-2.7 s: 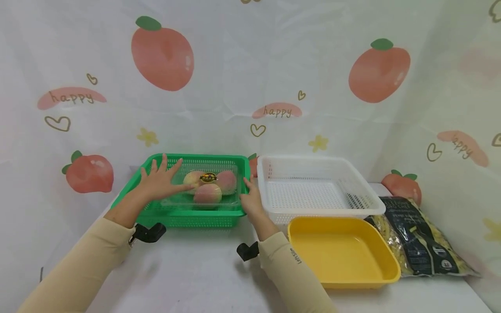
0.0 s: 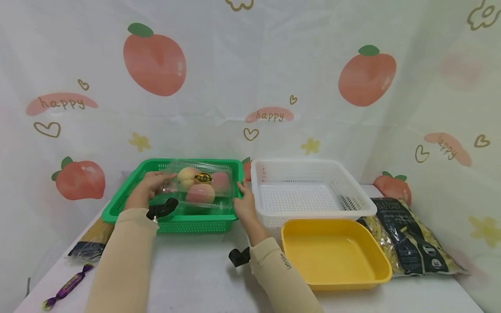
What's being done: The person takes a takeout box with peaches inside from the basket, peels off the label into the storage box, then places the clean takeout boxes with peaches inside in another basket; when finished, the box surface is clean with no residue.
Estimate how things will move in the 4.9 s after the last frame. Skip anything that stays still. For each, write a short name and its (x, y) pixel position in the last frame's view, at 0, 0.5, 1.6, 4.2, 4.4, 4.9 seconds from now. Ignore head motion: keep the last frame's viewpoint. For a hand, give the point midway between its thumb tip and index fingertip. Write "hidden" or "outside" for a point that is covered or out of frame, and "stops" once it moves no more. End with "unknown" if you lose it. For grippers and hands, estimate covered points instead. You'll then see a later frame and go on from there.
clear plastic box of peaches: (198, 185) (195, 179) (180, 176) hidden (176, 278) (208, 273)
black and gold sticker label: (203, 177) (200, 172) (182, 165) hidden (180, 273) (210, 265)
left hand: (166, 172) (159, 162) (131, 161) unknown

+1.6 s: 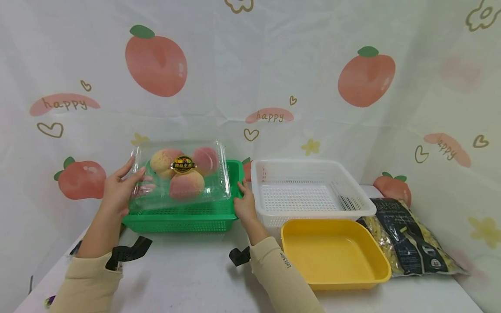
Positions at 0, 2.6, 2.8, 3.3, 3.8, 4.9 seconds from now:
clear plastic box of peaches: (181, 176) hidden (177, 277) (208, 272) (222, 271) (231, 277)
black and gold sticker label: (182, 165) hidden (181, 272) (210, 263) (224, 262) (232, 264)

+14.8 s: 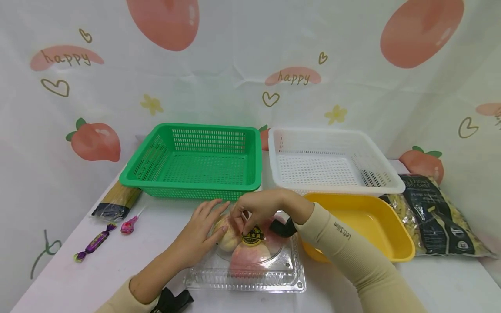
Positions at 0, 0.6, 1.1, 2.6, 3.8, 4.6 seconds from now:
right hand: (242, 236) (245, 233) (246, 232) (250, 227) (249, 228) (253, 225)

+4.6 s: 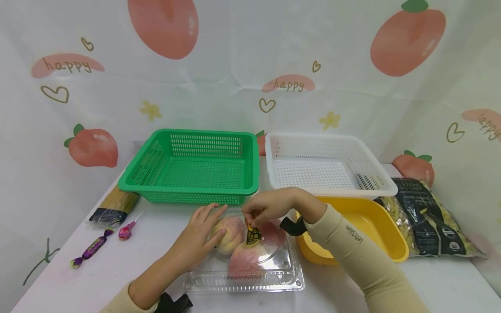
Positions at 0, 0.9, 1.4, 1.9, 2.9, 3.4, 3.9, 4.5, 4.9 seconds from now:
black and gold sticker label: (254, 237) (256, 236) (258, 235) (262, 237) (317, 213) (329, 225) (334, 235) stops
right hand: (251, 228) (256, 229) (262, 230) (267, 233) (317, 209) (329, 219) (337, 227) stops

